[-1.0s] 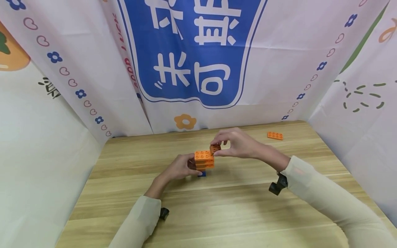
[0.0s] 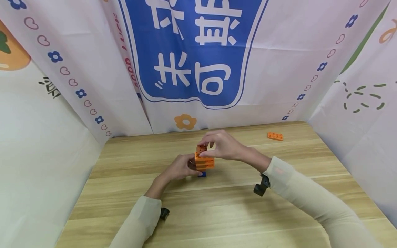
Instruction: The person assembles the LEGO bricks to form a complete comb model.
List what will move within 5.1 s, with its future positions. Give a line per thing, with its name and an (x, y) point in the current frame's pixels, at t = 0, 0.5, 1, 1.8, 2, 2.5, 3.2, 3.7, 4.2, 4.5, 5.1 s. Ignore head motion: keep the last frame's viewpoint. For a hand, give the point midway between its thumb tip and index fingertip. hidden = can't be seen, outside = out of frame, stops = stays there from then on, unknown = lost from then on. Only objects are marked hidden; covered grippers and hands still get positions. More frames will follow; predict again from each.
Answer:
right hand: (194, 152) (193, 153) (193, 152) (192, 153) (192, 153) (194, 153) (214, 148) (228, 146) (243, 142) (250, 140) (262, 139)

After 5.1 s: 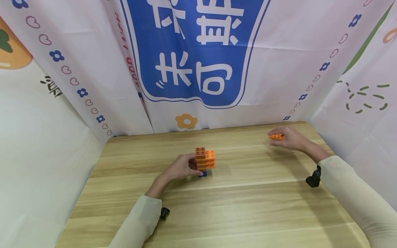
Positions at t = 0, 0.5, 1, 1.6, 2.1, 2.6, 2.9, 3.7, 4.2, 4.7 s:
flat orange LEGO plate: (276, 136) (277, 137) (277, 137) (277, 139) (277, 141) (278, 142) (277, 144) (276, 146) (268, 145) (263, 141)
right hand: (263, 139) (268, 139) (270, 139) (269, 140) (269, 142) (268, 143) (268, 144) (267, 146) (259, 145) (253, 143)

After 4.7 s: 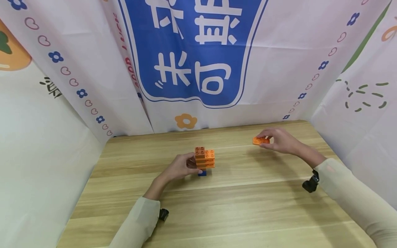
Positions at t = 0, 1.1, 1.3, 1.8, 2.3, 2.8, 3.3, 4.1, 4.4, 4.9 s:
flat orange LEGO plate: (261, 141) (240, 142) (237, 142) (226, 144) (217, 144) (210, 146) (205, 148) stops
right hand: (252, 142) (232, 144) (228, 145) (217, 146) (208, 147) (201, 148) (197, 150) stops

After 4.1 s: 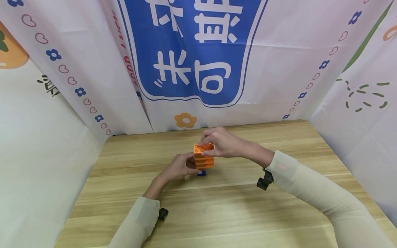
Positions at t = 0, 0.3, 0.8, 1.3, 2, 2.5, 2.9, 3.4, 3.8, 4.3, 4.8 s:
orange and brown LEGO comb with blue handle: (203, 163) (203, 163) (203, 164) (203, 163) (202, 164) (202, 160) (202, 156) (203, 151) stops
small brown square LEGO brick: (198, 155) (199, 155) (199, 155) (199, 155) (199, 155) (199, 147) (200, 139) (202, 131) (202, 132) (203, 134) (202, 138)
flat orange LEGO plate: (203, 148) (204, 148) (203, 149) (204, 148) (204, 148) (203, 141) (204, 133) (205, 127) (205, 129) (206, 131) (206, 135)
left hand: (197, 165) (196, 166) (197, 165) (197, 165) (195, 166) (194, 164) (195, 156) (195, 150) (196, 150) (198, 151) (199, 154)
right hand: (195, 150) (195, 150) (195, 150) (194, 150) (201, 154) (201, 145) (202, 137) (203, 129) (203, 131) (204, 134) (204, 137)

